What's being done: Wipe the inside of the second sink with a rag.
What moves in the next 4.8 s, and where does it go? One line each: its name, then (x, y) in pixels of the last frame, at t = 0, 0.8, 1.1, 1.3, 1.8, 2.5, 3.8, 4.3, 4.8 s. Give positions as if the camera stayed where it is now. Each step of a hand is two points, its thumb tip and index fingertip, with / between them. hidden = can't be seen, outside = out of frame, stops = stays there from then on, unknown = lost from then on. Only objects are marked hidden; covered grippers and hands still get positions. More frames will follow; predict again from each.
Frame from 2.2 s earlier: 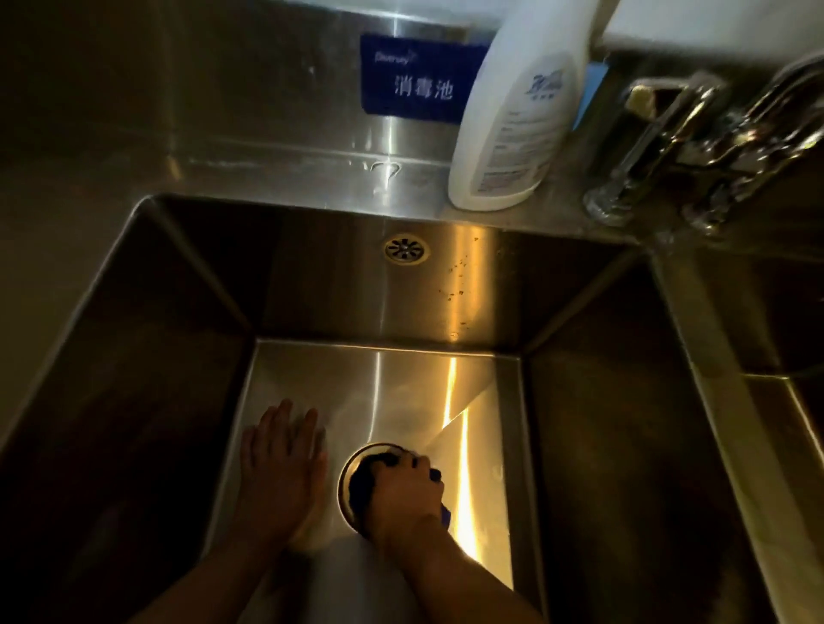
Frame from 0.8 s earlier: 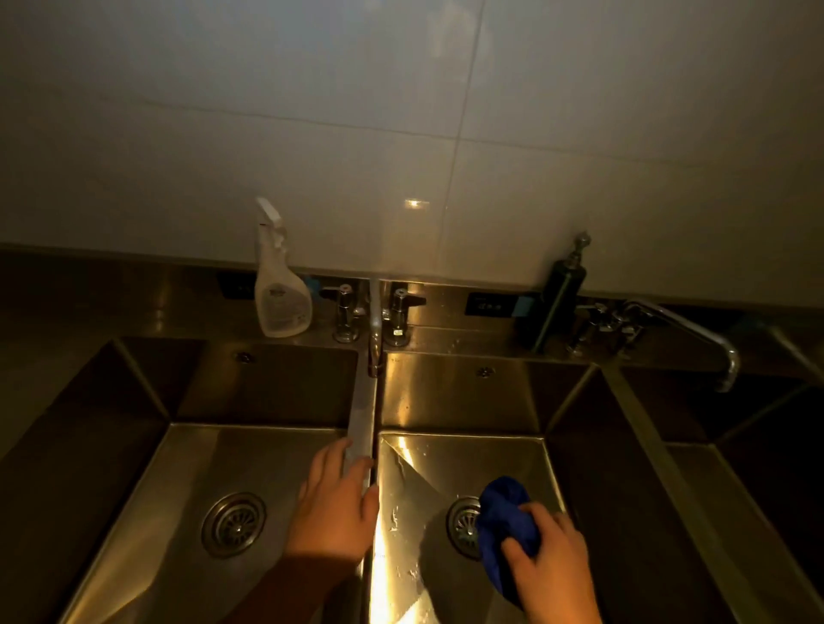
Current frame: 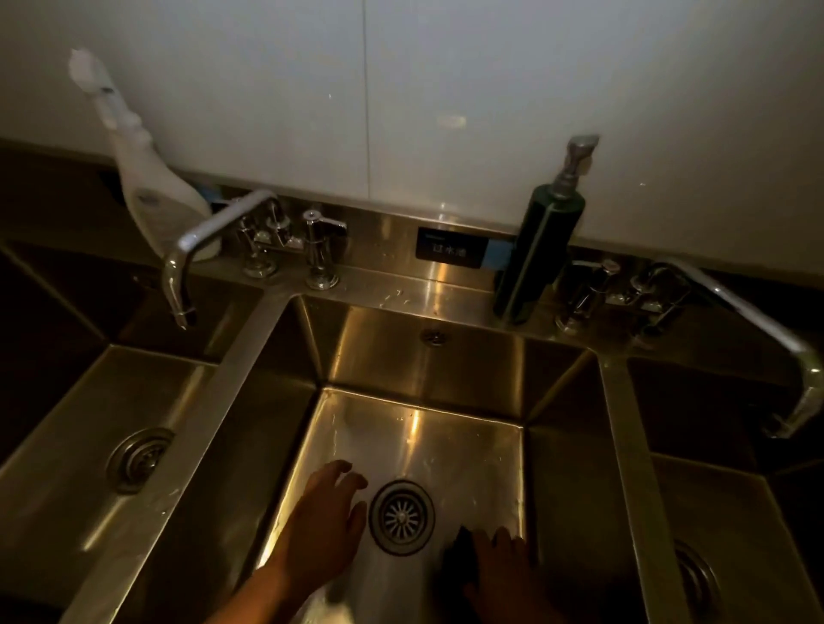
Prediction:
dark blue rag: (461, 569) (457, 617) (455, 620) (453, 614) (468, 561) (485, 437) (437, 454) (454, 489) outside
left hand: (364, 498)/(370, 474) (364, 494)/(358, 463) (359, 489)/(353, 460) stops
right hand: (460, 575)/(465, 517) outside/(428, 615) outside/(429, 621) outside/(429, 610) (447, 584)/(448, 539) (473, 436)/(482, 424) (430, 445)/(437, 431) (452, 476)/(464, 471) outside/(499, 617)

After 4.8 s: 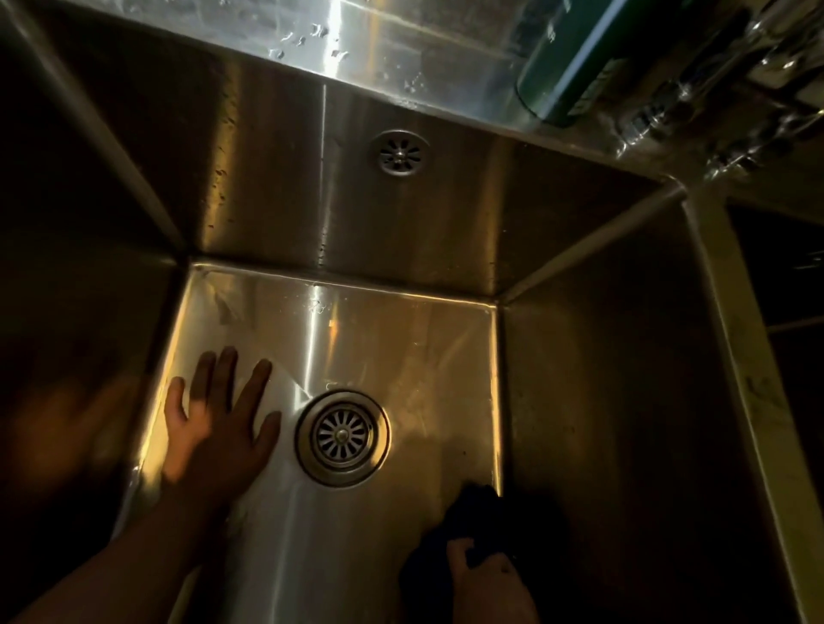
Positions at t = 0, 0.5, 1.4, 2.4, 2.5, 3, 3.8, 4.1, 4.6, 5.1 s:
dark blue rag: (476, 547) (471, 425) (220, 572) (217, 560) (219, 542) (246, 392) (254, 354) (249, 514) (251, 508) (272, 293)
left hand: (269, 412)/(258, 361) (272, 411)/(260, 359) (232, 396)/(219, 366) (298, 534)/(231, 497) (296, 537)/(226, 468) (270, 400)/(259, 341) (250, 375)/(231, 319) (278, 536)/(275, 492) (225, 605)/(261, 512) (280, 312)/(280, 269)
right hand: (466, 554)/(472, 524) (449, 423)/(478, 392) (230, 591)/(250, 549) (424, 460)/(438, 423) (427, 457)/(440, 418) (425, 453)/(441, 414) (426, 451)/(437, 411) stops

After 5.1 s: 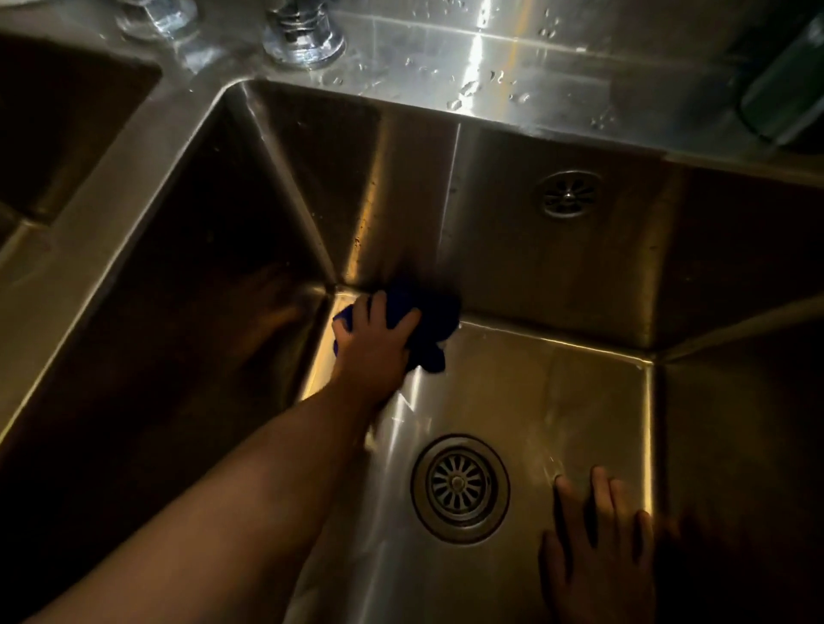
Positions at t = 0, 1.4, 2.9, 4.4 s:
dark blue rag: (402, 325) (571, 426) (355, 348) (304, 583)
left hand: (407, 345)/(411, 303) (362, 405)/(350, 360) (361, 382)/(331, 330) (321, 606)/(353, 562)
right hand: (553, 528)/(569, 477) (540, 412)/(589, 374) (382, 348)/(415, 311) (539, 470)/(585, 443)

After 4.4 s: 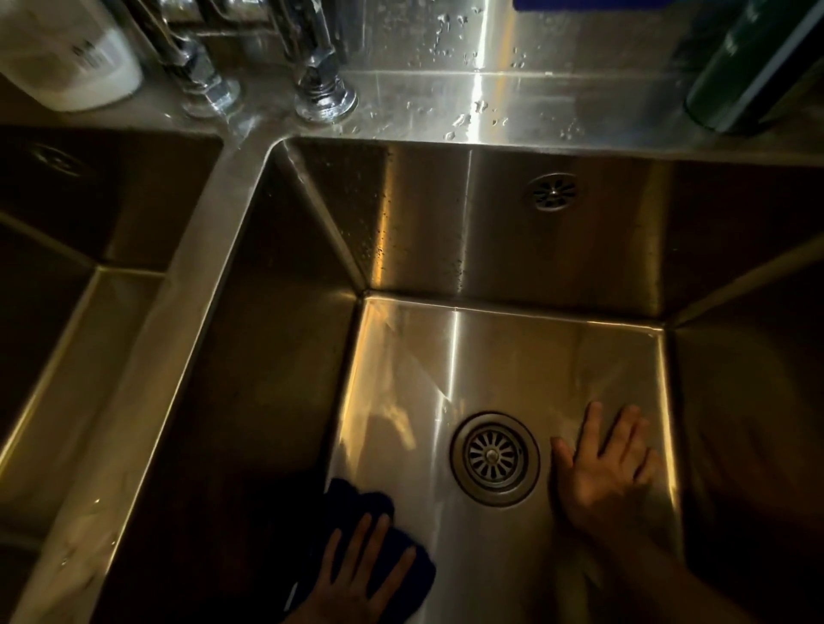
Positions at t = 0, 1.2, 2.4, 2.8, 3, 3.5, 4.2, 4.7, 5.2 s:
dark blue rag: (367, 547) (392, 380) (411, 466) (393, 547) (394, 537) (406, 345) hidden hidden (445, 562)
left hand: (384, 565)/(406, 528) (432, 421)/(423, 357) (448, 514)/(450, 447) (419, 583)/(446, 546) (418, 572)/(440, 535) (446, 373)/(437, 319) unknown

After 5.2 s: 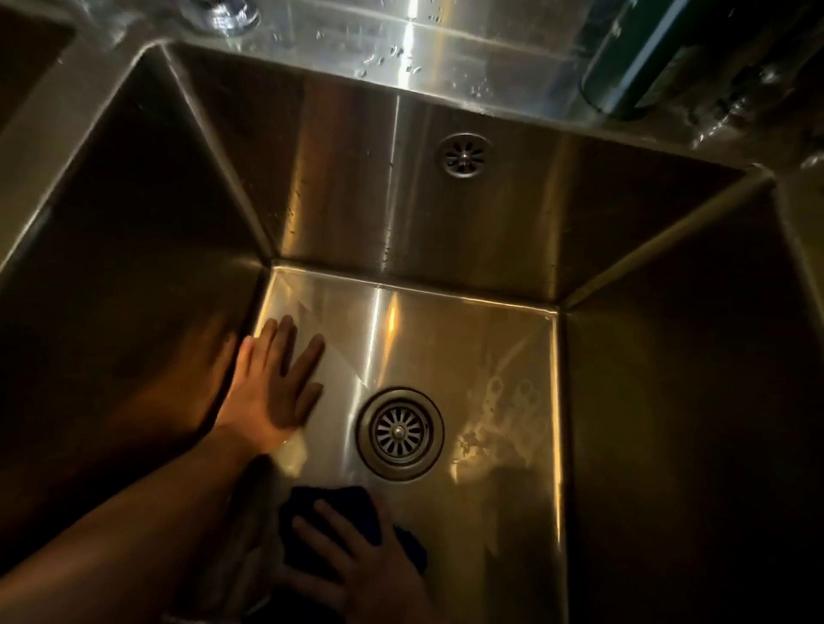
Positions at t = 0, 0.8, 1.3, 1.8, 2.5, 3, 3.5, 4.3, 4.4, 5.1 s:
dark blue rag: (344, 540) (511, 537) (488, 512) (492, 556) (493, 348) (488, 438) (425, 550) (274, 553) (280, 543) (314, 329)
left hand: (318, 382)/(314, 341) (314, 387)/(301, 355) (312, 392)/(297, 366) (319, 404)/(304, 375) (312, 411)/(304, 368) (321, 403)/(304, 376) (355, 414)/(344, 400) (232, 574)/(251, 581) (260, 554)/(294, 520) (311, 318)/(297, 284)
right hand: (320, 588)/(297, 562) (483, 567)/(484, 560) (496, 523)/(486, 461) (445, 528)/(449, 485) (488, 326)/(497, 318) (478, 451)/(487, 429) (450, 506)/(436, 494) (444, 465)/(447, 445) (452, 478)/(457, 455) (514, 413)/(517, 413)

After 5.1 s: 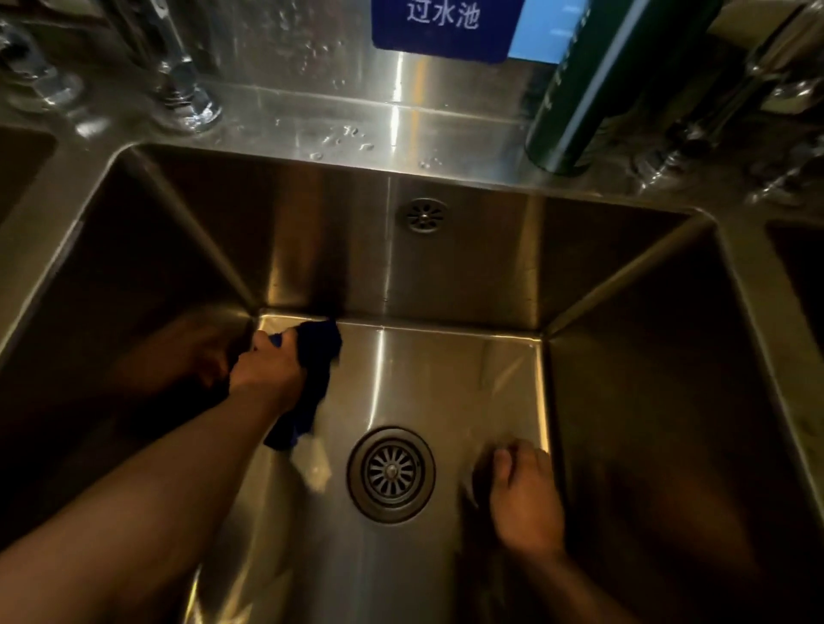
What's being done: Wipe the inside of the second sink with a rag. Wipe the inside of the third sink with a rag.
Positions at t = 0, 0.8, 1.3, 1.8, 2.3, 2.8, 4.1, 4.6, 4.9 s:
dark blue rag: (303, 373) (500, 529) (483, 555) (503, 363) (482, 553) (404, 470) hidden hidden outside
left hand: (299, 363)/(284, 330) (350, 464)/(343, 428) (330, 434)/(315, 401) (326, 438)/(313, 395) (322, 433)/(309, 391) (316, 429)/(304, 386) (348, 395)/(334, 251) unknown
right hand: (500, 448)/(505, 445) (492, 543)/(500, 500) (465, 574)/(447, 546) (468, 366)/(482, 333) (444, 594)/(465, 586) (375, 493)/(371, 441) unknown

